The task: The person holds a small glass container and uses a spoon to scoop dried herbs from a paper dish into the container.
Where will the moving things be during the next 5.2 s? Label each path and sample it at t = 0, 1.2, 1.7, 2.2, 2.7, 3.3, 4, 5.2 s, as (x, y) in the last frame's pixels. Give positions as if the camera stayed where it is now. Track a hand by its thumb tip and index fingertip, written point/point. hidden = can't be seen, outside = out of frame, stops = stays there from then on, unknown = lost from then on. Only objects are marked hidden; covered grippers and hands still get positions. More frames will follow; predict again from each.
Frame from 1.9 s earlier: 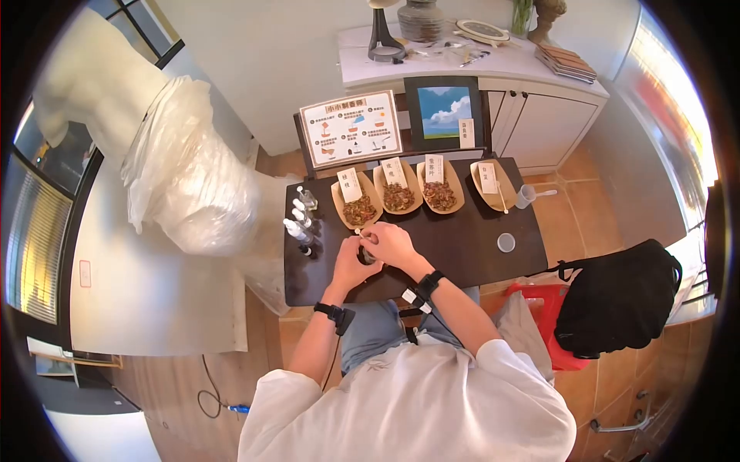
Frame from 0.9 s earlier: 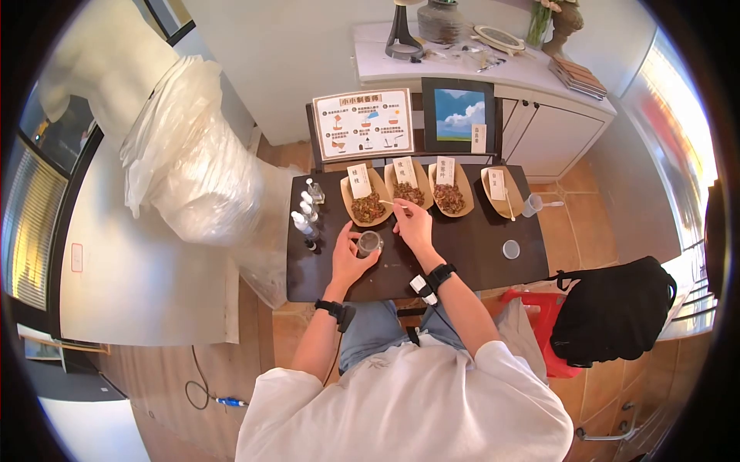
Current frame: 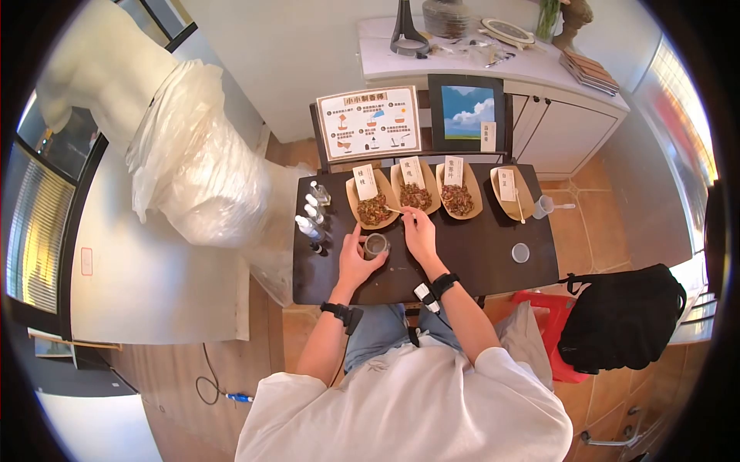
small white spoon: (399, 211) (396, 214) (395, 216) (397, 212) (393, 225) (392, 235) (389, 243) (390, 242)
right hand: (406, 213)/(403, 209) (406, 214)/(399, 212) (407, 214)/(402, 212) (415, 211)/(407, 210) (418, 218)/(406, 220) (409, 228)/(403, 231) (396, 247)/(393, 244) (406, 246)/(406, 246)

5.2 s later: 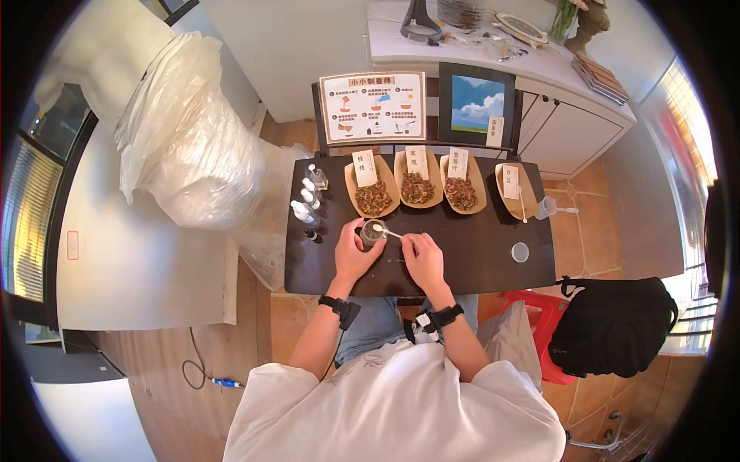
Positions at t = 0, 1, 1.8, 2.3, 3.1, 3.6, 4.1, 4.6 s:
small white spoon: (391, 233) (391, 213) (390, 209) (392, 209) (390, 235) (385, 237) (383, 236) (394, 218)
right hand: (407, 239)/(407, 239) (398, 214)/(401, 219) (395, 213)/(398, 217) (399, 214)/(401, 216) (400, 238)/(402, 239) (395, 237)/(397, 242) (395, 235)/(395, 244) (411, 222)/(409, 228)

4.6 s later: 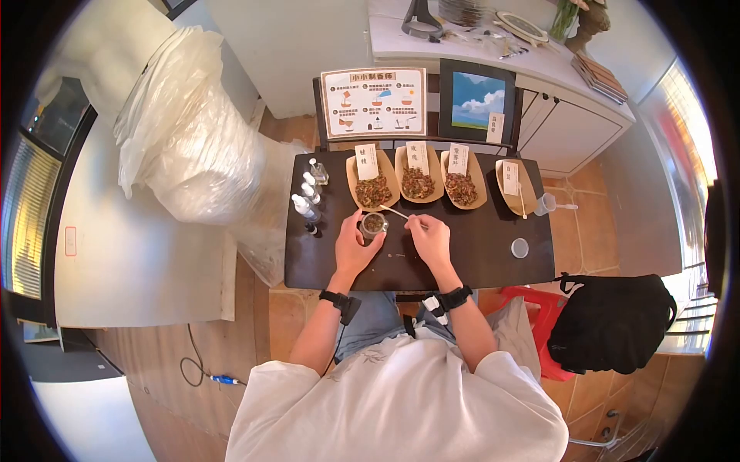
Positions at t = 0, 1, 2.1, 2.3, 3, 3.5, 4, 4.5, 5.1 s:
small white spoon: (395, 213) (391, 204) (392, 207) (392, 209) (389, 232) (391, 224) (397, 194) (389, 204) (389, 205)
right hand: (412, 217)/(410, 223) (398, 205)/(401, 212) (401, 207)/(399, 213) (404, 212)/(402, 217) (398, 230)/(399, 238) (404, 224)/(403, 231) (404, 200)/(407, 206) (396, 205)/(398, 210) (395, 206)/(395, 212)

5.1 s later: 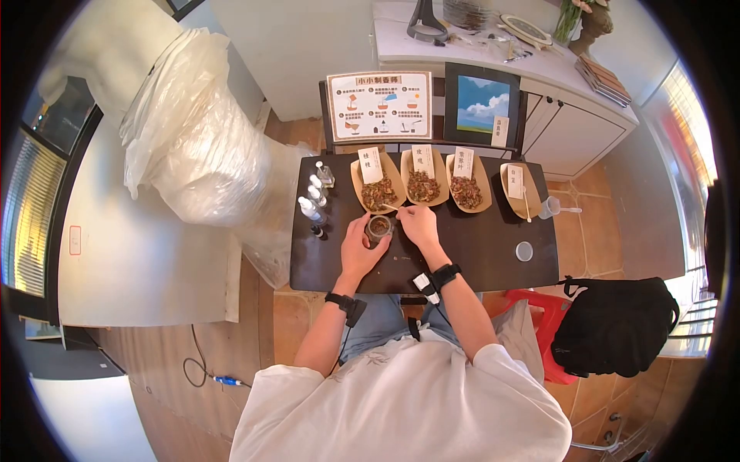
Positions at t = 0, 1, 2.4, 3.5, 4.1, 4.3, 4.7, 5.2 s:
small white spoon: (394, 208) (398, 229) (389, 209) (393, 209) (395, 208) (398, 207) (399, 207) (401, 233)
right hand: (401, 209)/(401, 215) (409, 231)/(409, 238) (401, 211)/(401, 222) (399, 210)/(401, 215) (401, 211)/(403, 212) (404, 211)/(406, 211) (405, 211)/(408, 211) (410, 236)/(409, 238)

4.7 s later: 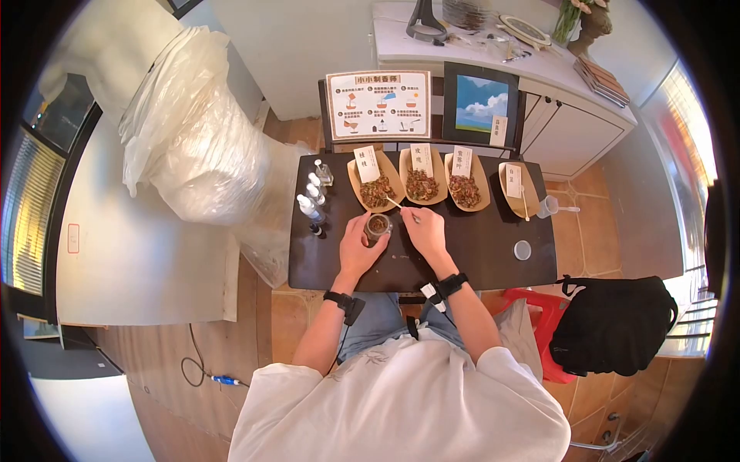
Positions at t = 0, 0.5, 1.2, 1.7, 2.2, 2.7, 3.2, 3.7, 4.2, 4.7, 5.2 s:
small glass jar: (377, 226) (377, 226) (376, 227) (376, 227) (376, 228) (385, 229) (418, 222) (423, 222) (414, 222) stops
small white spoon: (398, 206) (399, 231) (391, 231) (391, 230) (390, 231) (417, 216) (442, 190) (445, 196) (442, 194) (433, 190) (439, 197)
left hand: (386, 237)/(369, 214) (386, 236)/(369, 214) (386, 237)/(370, 214) (386, 237)/(365, 209) (385, 238)/(362, 214) (393, 239)/(377, 221) (427, 233)/(410, 199) (433, 232)/(412, 199) (425, 231)/(409, 210) (424, 231)/(408, 203) (425, 230)/(409, 197)
right hand: (404, 210)/(406, 209) (408, 234)/(408, 236) (402, 232)/(402, 242) (403, 232)/(402, 243) (403, 237)/(403, 241) (430, 226)/(429, 231) (451, 197)/(452, 200) (453, 202)/(454, 207) (450, 200)/(451, 204) (441, 195)/(442, 198) (446, 200)/(448, 203)

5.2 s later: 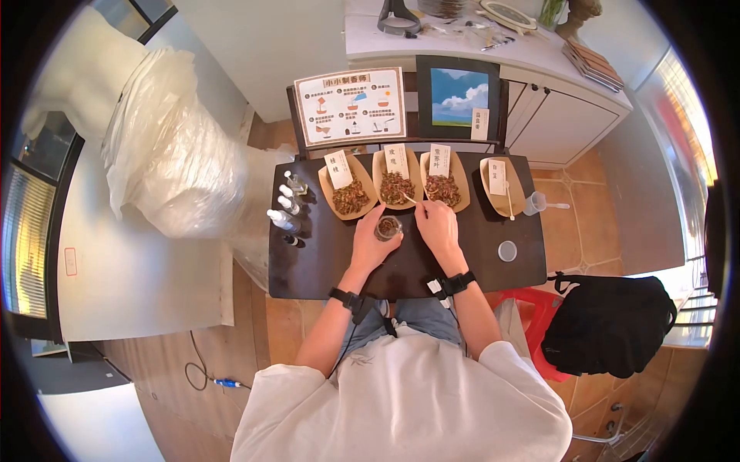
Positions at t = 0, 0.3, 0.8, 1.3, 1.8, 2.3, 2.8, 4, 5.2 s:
small white spoon: (413, 201) (416, 201) (412, 206) (411, 204) (415, 206) (409, 224) (406, 235) (405, 199) (415, 202)
left hand: (399, 236)/(381, 203) (400, 238)/(381, 205) (401, 240)/(383, 204) (401, 238)/(384, 205) (402, 239)/(381, 218) (401, 241)/(382, 220) (400, 240)/(380, 218) (403, 238)/(382, 207) (404, 238)/(383, 207)
right hand: (420, 205)/(423, 207) (426, 205)/(428, 210) (418, 208)/(421, 215) (419, 206)/(420, 211) (424, 210)/(422, 213) (423, 231)/(422, 233) (415, 241)/(415, 239) (415, 202)/(418, 206) (423, 203)/(426, 211)

